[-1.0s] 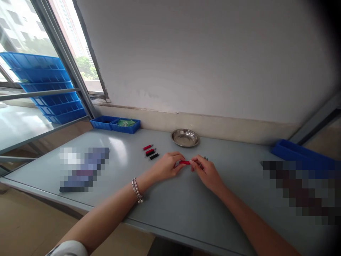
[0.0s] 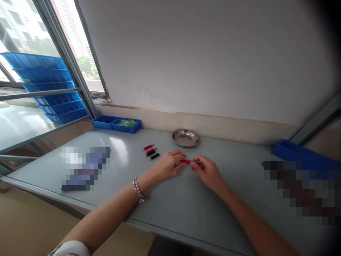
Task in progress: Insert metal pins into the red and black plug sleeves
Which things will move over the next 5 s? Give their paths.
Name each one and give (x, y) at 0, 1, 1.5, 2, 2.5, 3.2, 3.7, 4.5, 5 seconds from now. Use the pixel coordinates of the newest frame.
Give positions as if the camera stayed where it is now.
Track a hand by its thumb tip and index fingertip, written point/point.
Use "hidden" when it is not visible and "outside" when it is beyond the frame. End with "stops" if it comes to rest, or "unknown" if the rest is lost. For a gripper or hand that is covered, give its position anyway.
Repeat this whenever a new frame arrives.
red plug sleeve: (186, 161) (186, 162) (186, 162) (186, 163) (185, 162) (186, 163) (184, 159) (161, 141) (150, 143)
metal pin: hidden hidden hidden (192, 163) hidden hidden (192, 160) (167, 138) (155, 141)
left hand: (185, 164)/(186, 162) (185, 166)/(185, 164) (184, 165)/(185, 163) (186, 166)/(185, 164) (184, 165)/(185, 163) (185, 166)/(186, 164) (183, 162)/(184, 160) (163, 144)/(161, 143) (149, 143)/(149, 145)
right hand: (192, 163)/(191, 166) (192, 161)/(197, 171) (192, 160)/(194, 170) (192, 163)/(195, 171) (191, 162)/(193, 170) (192, 161)/(196, 172) (192, 162)/(191, 164) (206, 154)/(210, 153) (208, 159)/(212, 159)

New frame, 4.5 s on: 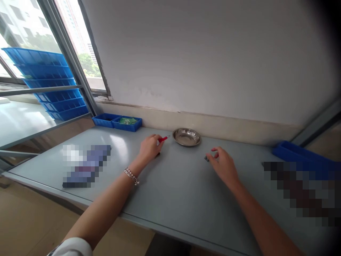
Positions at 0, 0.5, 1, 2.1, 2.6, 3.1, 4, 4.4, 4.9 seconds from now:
red plug sleeve: (162, 139) (151, 141) (150, 140) hidden (148, 144) stops
black plug sleeve: (156, 154) (156, 154) (156, 154) (157, 153) (186, 162) stops
metal pin: (168, 137) (156, 139) (155, 138) hidden (153, 142) stops
metal pin: hidden hidden (207, 159) (206, 153) (193, 161) (193, 161) hidden hidden (194, 160)
left hand: (164, 142)/(162, 142) (150, 142)/(150, 144) (147, 140)/(149, 143) (156, 156)/(155, 154) (185, 166)/(184, 164) (186, 165)/(187, 162) stops
right hand: (207, 154)/(210, 152) (208, 159)/(212, 159) (208, 160)/(209, 160) (206, 154)/(205, 154) (192, 162)/(191, 160) (191, 164)/(192, 162) (193, 160)/(193, 164) (194, 160)/(194, 167) (192, 162)/(192, 165)

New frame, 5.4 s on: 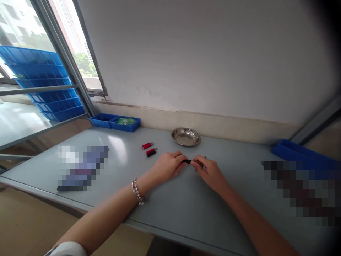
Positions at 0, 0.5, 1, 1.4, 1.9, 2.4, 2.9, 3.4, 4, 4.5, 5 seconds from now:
black plug sleeve: (187, 161) (147, 137) (145, 143) hidden hidden hidden (145, 145) stops
black plug sleeve: (151, 154) (151, 154) (151, 154) (151, 154) (153, 152) (157, 153) (185, 162) stops
metal pin: (193, 161) (152, 135) (149, 141) hidden hidden hidden (148, 143) stops
metal pin: hidden hidden (205, 157) (203, 156) (200, 157) (203, 155) (192, 162) stops
left hand: (186, 164)/(187, 161) (148, 138)/(147, 138) (144, 143)/(144, 144) (151, 143)/(150, 144) (151, 154)/(150, 151) (154, 154)/(154, 153) (182, 165)/(182, 164) stops
right hand: (192, 162)/(193, 166) (203, 159)/(207, 156) (204, 159)/(204, 159) (202, 157)/(202, 157) (201, 158)/(201, 156) (202, 157)/(202, 155) (191, 163)/(191, 160) (191, 164)/(191, 161) (191, 162)/(192, 161) (191, 163)/(192, 160) (191, 163)/(193, 163)

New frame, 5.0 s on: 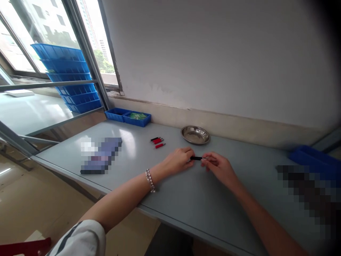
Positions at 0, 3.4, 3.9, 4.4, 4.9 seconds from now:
black plug sleeve: (196, 158) (155, 137) (157, 138) hidden hidden
left hand: (193, 162)/(194, 159) (155, 136)/(152, 136) (157, 137)/(154, 137) (157, 136)/(155, 136) (165, 146)/(162, 145)
right hand: (202, 159)/(203, 159) (317, 184)/(313, 178) (304, 182)/(313, 180) (310, 185)/(316, 182) (308, 184)/(315, 183)

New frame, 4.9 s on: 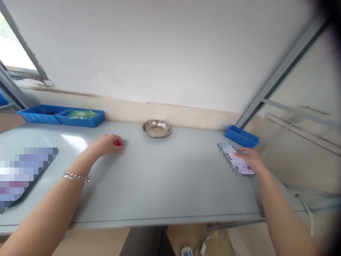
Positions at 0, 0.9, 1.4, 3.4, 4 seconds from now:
red plug sleeve: (118, 144) (117, 143) (118, 143) (142, 143) (155, 155)
left hand: (123, 147)/(120, 147) (120, 146)/(117, 147) (120, 146)/(117, 147) (142, 146)/(143, 144) (153, 158)/(155, 155)
right hand: (234, 153)/(237, 151) (244, 149)/(244, 149) (244, 150)/(244, 149) (239, 137)/(239, 137) (161, 155)/(160, 159)

